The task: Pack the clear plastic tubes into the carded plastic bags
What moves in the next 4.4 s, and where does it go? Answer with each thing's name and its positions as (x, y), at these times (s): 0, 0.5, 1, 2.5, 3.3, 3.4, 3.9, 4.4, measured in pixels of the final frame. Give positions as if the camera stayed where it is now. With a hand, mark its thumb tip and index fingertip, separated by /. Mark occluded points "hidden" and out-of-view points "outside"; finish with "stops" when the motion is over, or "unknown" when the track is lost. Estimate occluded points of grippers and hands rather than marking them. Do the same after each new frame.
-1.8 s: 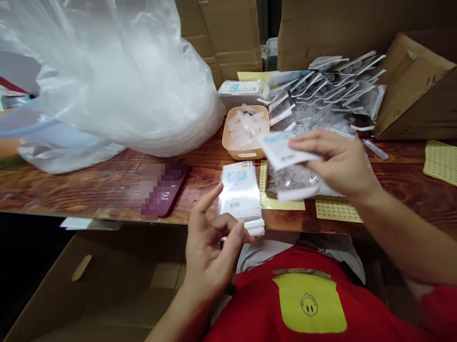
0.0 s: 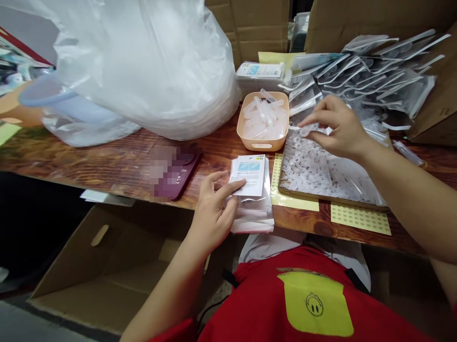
carded clear plastic bag: (248, 184) (247, 182) (248, 182) (347, 120) (325, 117) stops
long clear plastic tube: (306, 129) (287, 164) (258, 216) hidden hidden hidden hidden hidden
short clear plastic tube: hidden (250, 129) (249, 209) hidden hidden hidden hidden hidden
left hand: (231, 194)/(243, 183) (226, 190)/(239, 179) (236, 190)/(234, 173) (241, 208)/(243, 195) (245, 209)/(246, 188) (247, 211)/(247, 188) (243, 214)/(248, 194) (223, 198)/(237, 187)
right hand: (301, 132)/(295, 126) (256, 132)/(249, 135) (270, 229)/(257, 231) (343, 125)/(345, 121) (337, 176)/(323, 180) (330, 171)/(317, 173) (269, 129)/(257, 128) (255, 125)/(251, 117)

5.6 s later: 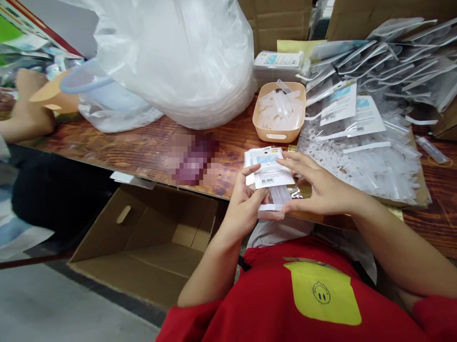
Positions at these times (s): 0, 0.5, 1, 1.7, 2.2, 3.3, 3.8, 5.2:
carded clear plastic bag: (273, 179) (274, 183) (359, 105) (334, 109) stops
carded clear plastic bag: hidden hidden (267, 180) (267, 178) (268, 175) (277, 170) stops
long clear plastic tube: hidden hidden hidden hidden (379, 170) (394, 157) (370, 165) (362, 155)
left hand: (272, 188)/(259, 168) (282, 200)/(268, 170) (259, 191)/(260, 179) (261, 196)/(263, 174) (257, 195)/(266, 181) (313, 164)/(313, 167) (305, 171)/(312, 175) (349, 139)/(339, 140)
right hand: (282, 211)/(273, 164) (284, 184)/(283, 189) (352, 114)/(358, 105) (363, 185)/(364, 184) (366, 173)/(373, 173) (388, 164)/(391, 150) (371, 172)/(369, 160) (360, 167)/(360, 155)

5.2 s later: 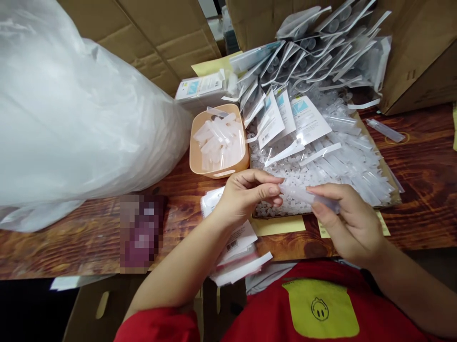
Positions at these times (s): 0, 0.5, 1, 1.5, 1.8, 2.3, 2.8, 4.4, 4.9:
long clear plastic tube: (308, 197) (293, 209) (331, 186) (320, 200) (338, 199) (319, 219) (325, 250) (265, 144) hidden
left hand: (283, 188)/(277, 183) (271, 204)/(266, 203) (249, 173)/(252, 174) (257, 171)/(262, 171) (267, 178)/(270, 166) (301, 214)/(292, 198) (312, 256)/(298, 234) unknown
right hand: (314, 206)/(308, 193) (293, 218)/(284, 202) (328, 188)/(323, 179) (321, 205)/(317, 196) (332, 207)/(333, 194) (336, 234)/(335, 231) (330, 258)/(323, 240) (252, 149)/(246, 140) (196, 129)/(208, 124)

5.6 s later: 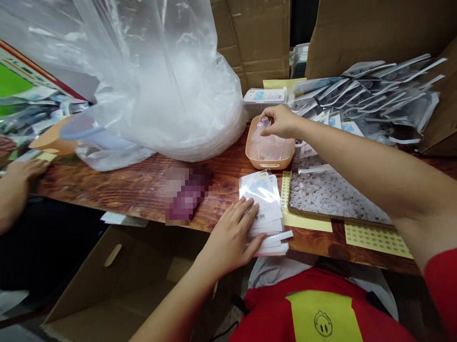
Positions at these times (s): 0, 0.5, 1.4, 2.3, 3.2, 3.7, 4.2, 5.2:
carded clear plastic bag: (262, 204) (262, 204) (275, 210) (273, 219) (345, 133) (339, 131) stops
carded clear plastic bag: hidden hidden hidden hidden (265, 208) (259, 209) (256, 211) (256, 201)
long clear plastic tube: hidden (306, 191) (275, 237) (285, 239) hidden hidden hidden hidden
short clear plastic tube: (265, 124) (297, 191) (270, 235) hidden hidden hidden hidden hidden
left hand: (262, 230)/(259, 207) (256, 228)/(258, 210) (262, 217)/(250, 210) (275, 240)/(258, 230) (268, 230)/(266, 209) (266, 229)/(268, 211) (253, 229)/(263, 209) (250, 214)/(252, 194)
right hand: (262, 136)/(260, 127) (298, 193)/(293, 189) (296, 253)/(282, 249) (284, 244)/(279, 215) (352, 134)/(349, 130) (307, 125)/(307, 116) unknown

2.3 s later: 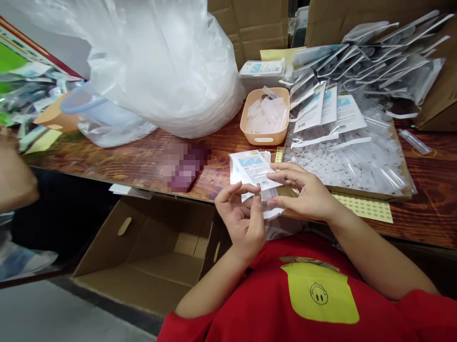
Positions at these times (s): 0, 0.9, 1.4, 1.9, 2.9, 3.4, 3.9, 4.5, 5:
carded clear plastic bag: (258, 181) (337, 107) (328, 101) stops
carded clear plastic bag: hidden (255, 178) (250, 179) (247, 181) (245, 171) (248, 171) (255, 176) (263, 182) (266, 196)
long clear plastic tube: hidden hidden hidden hidden (363, 167) (352, 170) (302, 186) (268, 194) hidden
left hand: (259, 197)/(243, 187) (257, 197)/(257, 180) (255, 196)/(258, 181) (243, 196)/(254, 179) (240, 181)/(242, 163) (244, 180)/(242, 168) (250, 185)/(246, 172) (259, 189)/(235, 167) (273, 207)/(246, 175)
right hand: (268, 203)/(266, 180) (345, 107)/(342, 104) (300, 97)/(300, 88) unknown

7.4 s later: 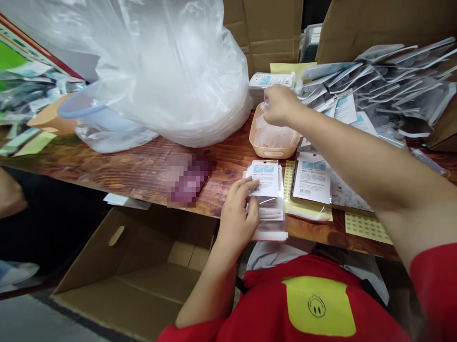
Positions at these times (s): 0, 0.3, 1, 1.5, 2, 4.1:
carded clear plastic bag: (266, 188) (267, 191) (280, 194) (285, 206) (327, 185) (308, 180)
carded clear plastic bag: hidden hidden hidden hidden (270, 201) (266, 190)
short clear plastic tube: (266, 105) (276, 208) (285, 208) hidden hidden hidden
left hand: (249, 196)/(259, 183) (252, 198)/(256, 180) (265, 198)/(245, 167) (273, 207)/(243, 173) (260, 212)/(265, 199) (246, 197)/(256, 185)
right hand: (265, 116)/(264, 106) (291, 215)/(284, 215) (303, 227)/(284, 176) (277, 217)/(276, 199) (334, 189)/(322, 185) unknown

